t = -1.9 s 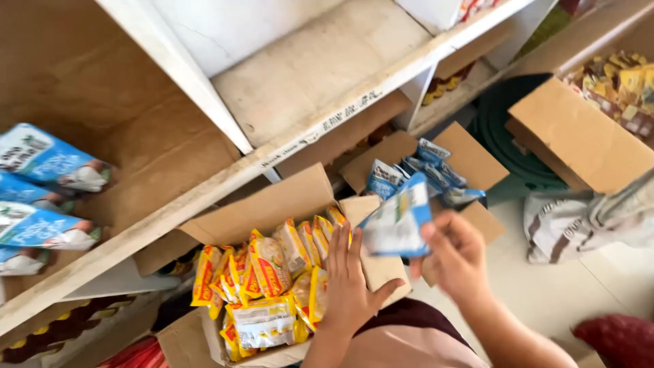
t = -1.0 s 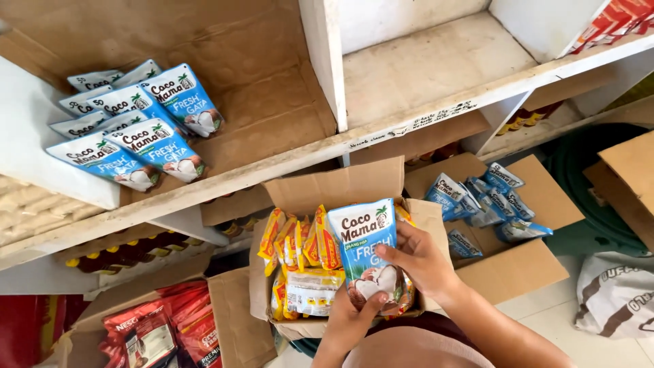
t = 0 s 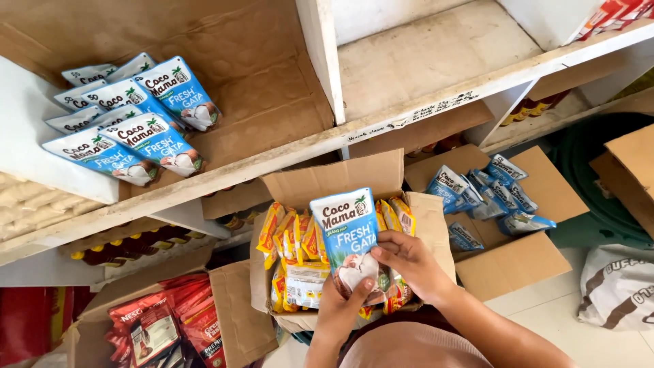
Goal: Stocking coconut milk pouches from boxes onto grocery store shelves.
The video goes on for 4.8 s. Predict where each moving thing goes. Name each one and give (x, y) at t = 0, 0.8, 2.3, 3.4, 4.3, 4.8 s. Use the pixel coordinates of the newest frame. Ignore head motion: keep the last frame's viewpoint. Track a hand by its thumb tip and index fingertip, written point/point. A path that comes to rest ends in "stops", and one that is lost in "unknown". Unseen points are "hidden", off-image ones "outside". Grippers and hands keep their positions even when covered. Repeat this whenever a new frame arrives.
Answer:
blue Coco Mama coconut milk pouch: (350, 243) (351, 242) (336, 235) (217, 114) (172, 115) (180, 119)
left hand: (369, 279)/(365, 262) (370, 280)/(360, 256) (349, 261)/(343, 240) (222, 151)/(192, 133) (214, 153)/(188, 123) (218, 145)/(201, 137)
right hand: (376, 252)/(368, 245) (388, 241)/(381, 246) (363, 237)/(353, 228) (245, 146)/(241, 132) (212, 137)/(210, 121) (215, 139)/(217, 129)

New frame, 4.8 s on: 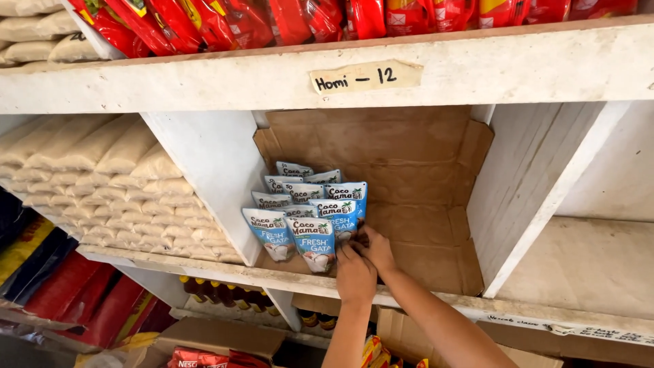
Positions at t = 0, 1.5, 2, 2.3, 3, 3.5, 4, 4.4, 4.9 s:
left hand: (361, 256)/(350, 242) (354, 262)/(353, 259) (360, 267)/(365, 267) (384, 309)/(386, 307) outside outside outside outside outside
right hand: (352, 243)/(358, 235) (364, 238)/(363, 231) outside outside outside outside outside outside outside

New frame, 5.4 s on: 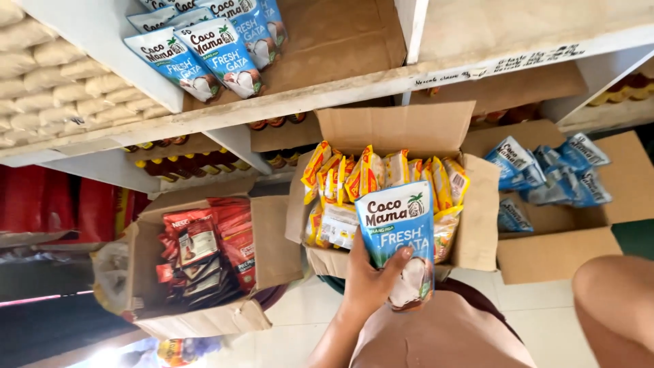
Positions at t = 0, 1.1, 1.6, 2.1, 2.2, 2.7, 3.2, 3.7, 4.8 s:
blue Coco Mama coconut milk pouch: (399, 243) (399, 220) (401, 214) (387, 204) (380, 202) (369, 206) (368, 196) (388, 170) (317, 58)
left hand: (408, 249)/(388, 222) (407, 243)/(385, 217) (407, 241)/(385, 215) (399, 230)/(374, 208) (395, 226)/(369, 205) (359, 196)/(362, 193) (336, 180)/(354, 174) (395, 231)/(386, 205) (310, 103)/(286, 90)
right hand: (537, 263)/(550, 230) (553, 193)/(562, 165) (563, 181)/(574, 148) unknown

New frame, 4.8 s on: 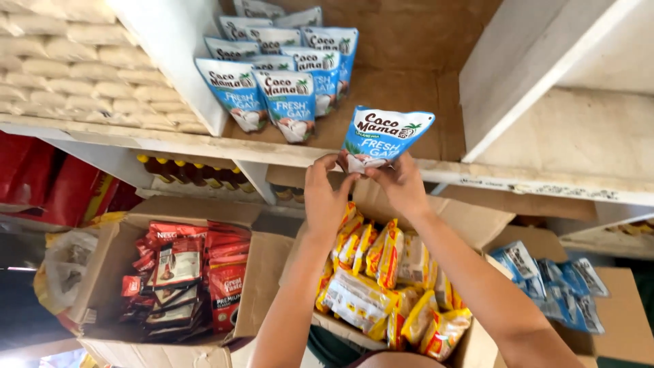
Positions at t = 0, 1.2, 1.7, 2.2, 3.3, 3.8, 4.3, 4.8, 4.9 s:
blue Coco Mama coconut milk pouch: (380, 141) (334, 99) stops
left hand: (355, 175)/(335, 157) (337, 147)/(334, 136) (336, 147)/(335, 138) (336, 148)/(335, 139) (306, 288)/(302, 277) (296, 323)/(290, 314) (393, 323)/(392, 309) (395, 328)/(394, 316) (397, 329)/(395, 317)
right hand: (370, 171)/(375, 153) (343, 132)/(350, 120) (345, 131)/(349, 120) (346, 131)/(349, 122) (362, 121)/(362, 111) (492, 252)/(499, 241) (536, 324)/(543, 318) (532, 327)/(536, 319) (528, 324)/(536, 313)

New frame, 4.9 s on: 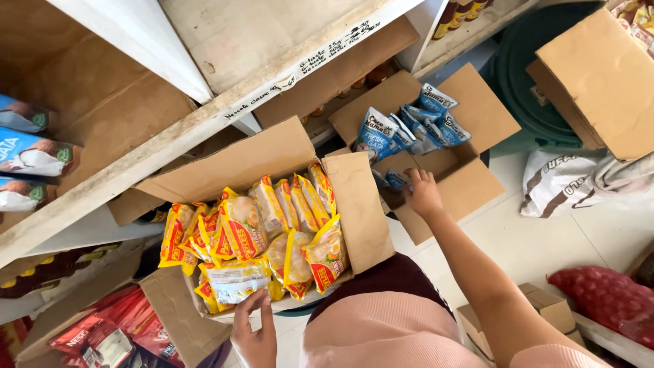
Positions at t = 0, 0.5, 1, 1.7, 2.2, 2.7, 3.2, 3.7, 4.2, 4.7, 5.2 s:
blue Coco Mama coconut milk pouch: (398, 182) (382, 174) (395, 151) (306, 276) (275, 284) (239, 297) (237, 318) (247, 314) (245, 325) (245, 337) (254, 295)
left hand: (266, 300)/(259, 291) (263, 303)/(257, 296) (253, 288)/(251, 281) (325, 280)/(303, 266) (286, 269)/(278, 262) (236, 283)/(232, 275) (209, 297)/(225, 285) (228, 303)/(234, 283) (248, 311)/(253, 298) (209, 320)/(233, 305) (260, 331)/(254, 307)
right hand: (405, 188)/(406, 175) (383, 183)/(384, 178) (421, 138)/(423, 139) (322, 211)/(317, 209) (293, 235)/(287, 237) (277, 290)/(273, 267) (279, 338)/(270, 283) (285, 330)/(282, 284) (283, 349)/(271, 289) (288, 341)/(277, 300) (293, 304)/(290, 271)

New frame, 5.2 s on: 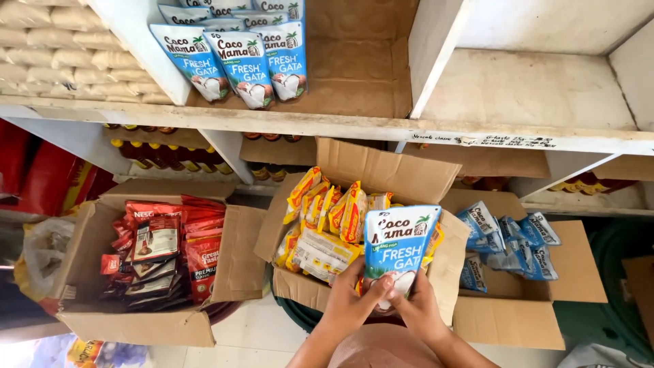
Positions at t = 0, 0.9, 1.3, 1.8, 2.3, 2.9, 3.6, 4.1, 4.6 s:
blue Coco Mama coconut milk pouch: (398, 254) (400, 235) (399, 224) (396, 160) (362, 42) (327, 40) (311, 38) (307, 39) (305, 38)
left hand: (390, 281)/(383, 264) (378, 279)/(373, 253) (372, 257)/(366, 234) (360, 187)/(358, 166) (337, 88)/(322, 59) (333, 92)/(318, 65) stops
right hand: (387, 291)/(393, 266) (396, 260)/(395, 243) (392, 248)/(391, 230) (375, 193)/(380, 172) (341, 85)/(351, 64) (326, 74)/(330, 55) (316, 73)/(318, 46) (315, 77)/(320, 49) (312, 74)/(318, 58)

